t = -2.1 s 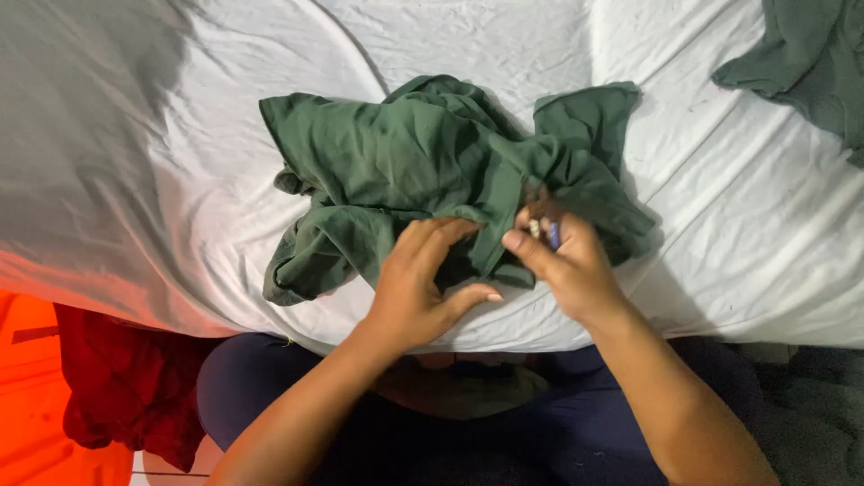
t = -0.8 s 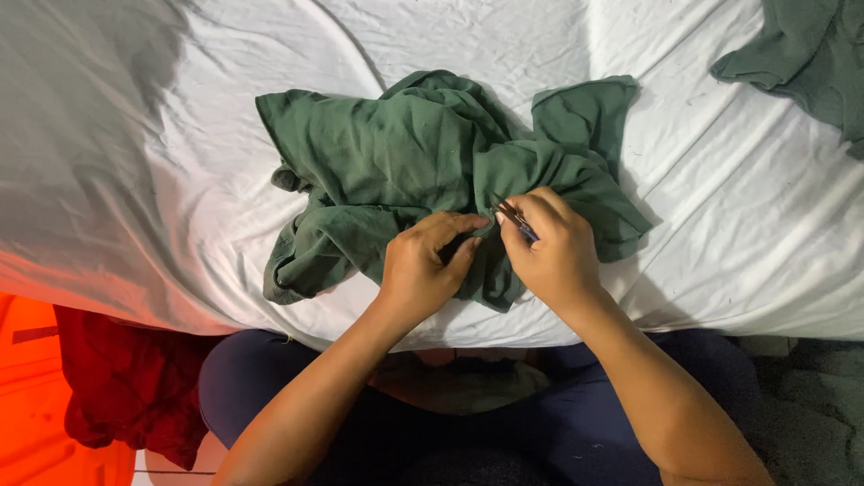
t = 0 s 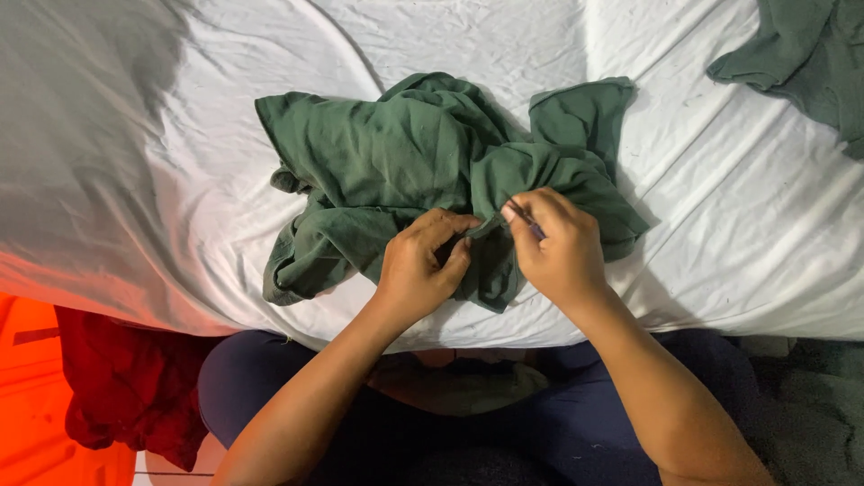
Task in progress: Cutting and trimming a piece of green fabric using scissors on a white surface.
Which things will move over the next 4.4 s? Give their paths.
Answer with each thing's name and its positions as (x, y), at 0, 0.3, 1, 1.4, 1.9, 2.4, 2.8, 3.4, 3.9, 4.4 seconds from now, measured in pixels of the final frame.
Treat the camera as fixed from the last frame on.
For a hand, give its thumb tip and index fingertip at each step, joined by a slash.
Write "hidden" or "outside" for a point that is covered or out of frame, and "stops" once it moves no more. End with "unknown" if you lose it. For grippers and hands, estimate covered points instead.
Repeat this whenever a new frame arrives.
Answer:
small thread snips with purple handle: (527, 220) (539, 221) (501, 227) (543, 205) (504, 258) (519, 254) (521, 234) (510, 236) (518, 234) (495, 268)
left hand: (466, 242)/(478, 224) (466, 242)/(475, 230) (487, 231)/(485, 218) (475, 221)/(481, 217) (458, 213)/(461, 215) (477, 219)/(477, 201) (479, 227)/(482, 220) (479, 229)/(473, 226) (460, 223)/(467, 234) (461, 219)/(464, 229)
right hand: (509, 210)/(510, 214) (509, 209)/(508, 210) (501, 220)/(495, 222) (538, 202)/(524, 210) (515, 248)/(479, 254) (528, 250)/(495, 257) (490, 244)/(494, 225) (488, 243)/(487, 237) (491, 240)/(493, 236) (504, 261)/(479, 285)

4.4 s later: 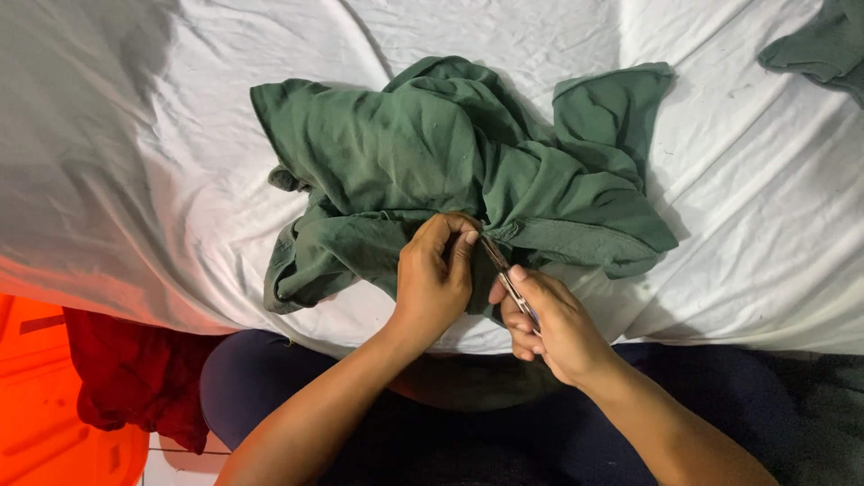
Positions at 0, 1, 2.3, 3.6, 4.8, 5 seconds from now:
small thread snips with purple handle: (506, 277) (496, 254) (541, 243) (509, 252) (570, 235) (600, 200)
left hand: (471, 228)/(473, 239) (470, 231)/(472, 243) (506, 243)/(487, 232) (478, 236)/(477, 240) (507, 319)/(499, 320) (522, 396)/(532, 382)
right hand: (516, 270)/(488, 294) (501, 246)/(486, 271) (550, 235)/(518, 247) (513, 245)/(502, 270) (578, 219)/(542, 232) (584, 216)/(566, 227)

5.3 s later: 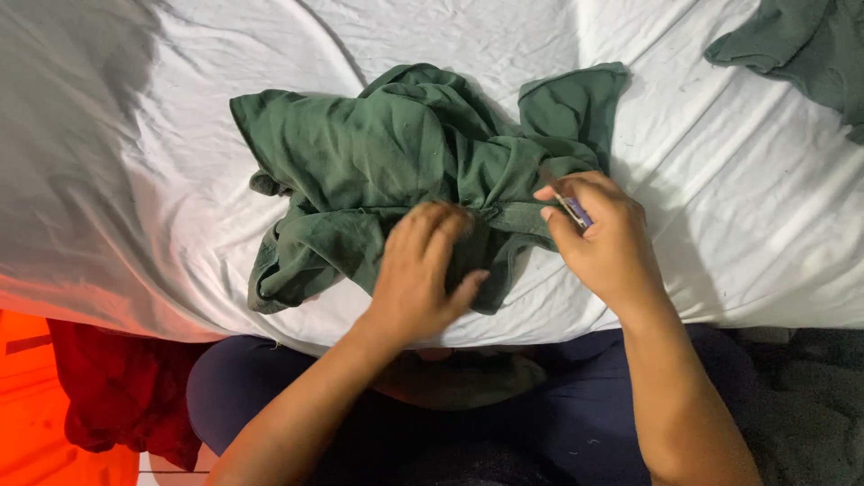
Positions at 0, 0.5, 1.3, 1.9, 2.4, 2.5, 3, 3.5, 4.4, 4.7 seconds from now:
small thread snips with purple handle: (567, 201) (568, 200) (532, 210) (577, 185) (560, 188) (570, 194) (451, 294) (518, 299) (533, 247) (544, 212)
left hand: (483, 272)/(467, 215) (428, 222)/(426, 208) (384, 201)/(390, 185) (404, 232)/(397, 262) (390, 208)/(405, 238) (390, 210)/(406, 238) (429, 230)/(445, 227) (410, 221)/(438, 206) (377, 209)/(404, 200) (337, 192)/(358, 190)
right hand: (546, 209)/(543, 197) (544, 196)/(551, 202) (526, 211)/(528, 200) (558, 201)/(549, 196) (538, 208)/(537, 204) (541, 194)/(551, 192) (449, 276)/(441, 277) (478, 306)/(485, 316) (494, 261)/(529, 237) (521, 235)/(525, 214)

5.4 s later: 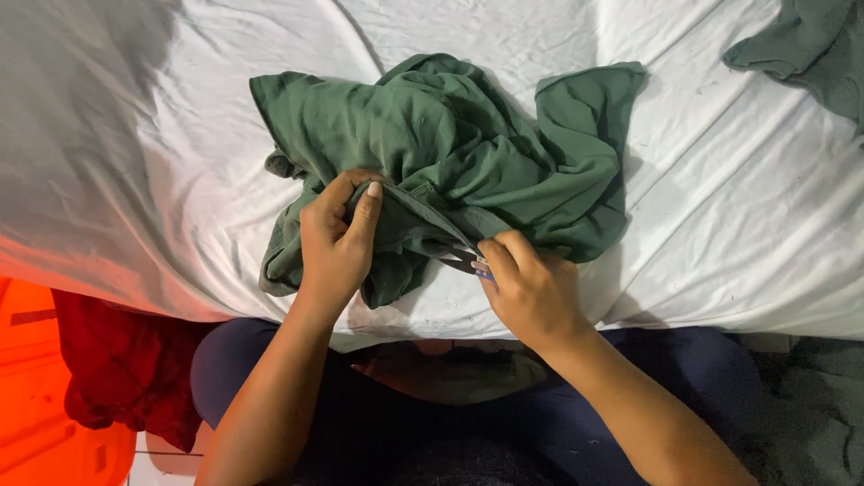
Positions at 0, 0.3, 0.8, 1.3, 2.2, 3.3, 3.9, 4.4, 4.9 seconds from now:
small thread snips with purple handle: (473, 265) (532, 256) (555, 291) (553, 211) (547, 223) (611, 187) (609, 181) (599, 188) (546, 270)
left hand: (367, 185)/(385, 184) (361, 181)/(377, 178) (359, 185)/(377, 199) (481, 292)/(483, 255) (431, 192)/(446, 211) (484, 260)/(469, 206) (425, 222)/(431, 221) (420, 222)/(426, 219) (433, 237)/(416, 150)
right hand: (485, 258)/(483, 250) (490, 251)/(500, 258) (513, 299)/(510, 308) (521, 225)/(528, 215) (523, 215)/(526, 215) (571, 197)/(595, 221) (568, 191)/(584, 213) (553, 197)/(565, 207) (515, 278)/(502, 272)

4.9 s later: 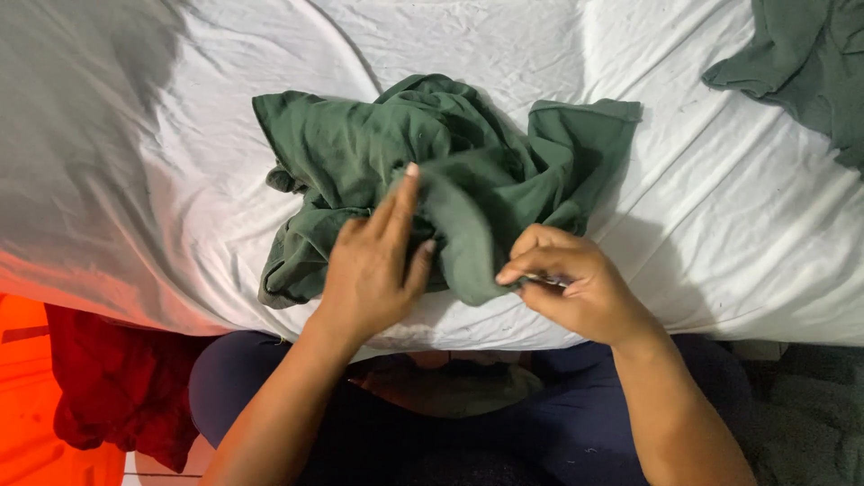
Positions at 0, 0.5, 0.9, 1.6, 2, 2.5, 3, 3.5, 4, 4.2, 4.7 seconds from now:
green shirt: (432, 182) (432, 182) (424, 187) (425, 176) (412, 171) (403, 175) (415, 174) (444, 142) (467, 108) (424, 124) (411, 143)
small thread snips with purple handle: (540, 278) (486, 291) (521, 254) (564, 205) (550, 242) (589, 198) (624, 182) (750, 107) (798, 85) (715, 144) (640, 196)
left hand: (430, 247)/(414, 163) (461, 268)/(454, 232) (336, 198)/(327, 172) (409, 241)/(419, 226) (340, 222)/(327, 145) (433, 249)/(432, 213) (406, 247)/(389, 188) (348, 124)/(358, 116) (335, 105)/(343, 56) (319, 165)/(334, 143) (341, 218)/(323, 180)
right hand: (510, 286)/(497, 280) (479, 286)/(467, 291) (508, 264)/(502, 232) (554, 197)/(555, 190) (525, 244)/(524, 226) (570, 194)/(562, 204) (598, 187)/(605, 198) (706, 100)/(706, 109) (726, 83)/(757, 85) (655, 151)/(682, 156) (599, 204)/(615, 211)

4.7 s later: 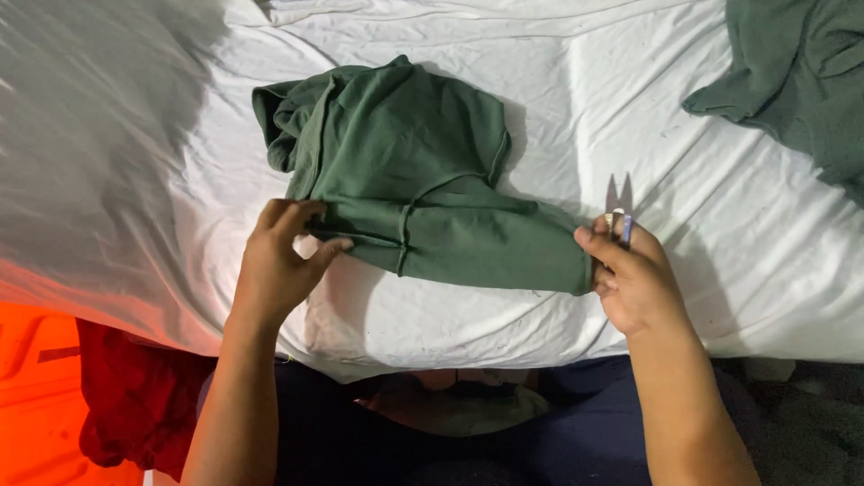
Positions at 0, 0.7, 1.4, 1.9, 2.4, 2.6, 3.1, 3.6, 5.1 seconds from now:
green shirt: (402, 175) (394, 184) (396, 163) (398, 180) (397, 178) (396, 178) (391, 179) (385, 180) (382, 182)
small thread snips with purple handle: (617, 219) (548, 265) (562, 227) (572, 199) (526, 179) (569, 176) (509, 236) (499, 261) (511, 222)
left hand: (340, 244)/(324, 211) (385, 252)/(382, 231) (460, 289)/(450, 287) (447, 320)/(442, 312) (441, 320)/(432, 313) (438, 316)/(427, 310) (438, 283)/(425, 268) (453, 289)/(454, 259) (440, 289)/(455, 259)
right hand: (579, 227)/(595, 233) (524, 289)/(546, 284) (679, 381)/(648, 384) (541, 202)/(544, 199) (500, 182)/(498, 193) (544, 179)/(541, 193) (484, 260)/(486, 249) (457, 273)/(473, 268) (494, 225)/(490, 230)

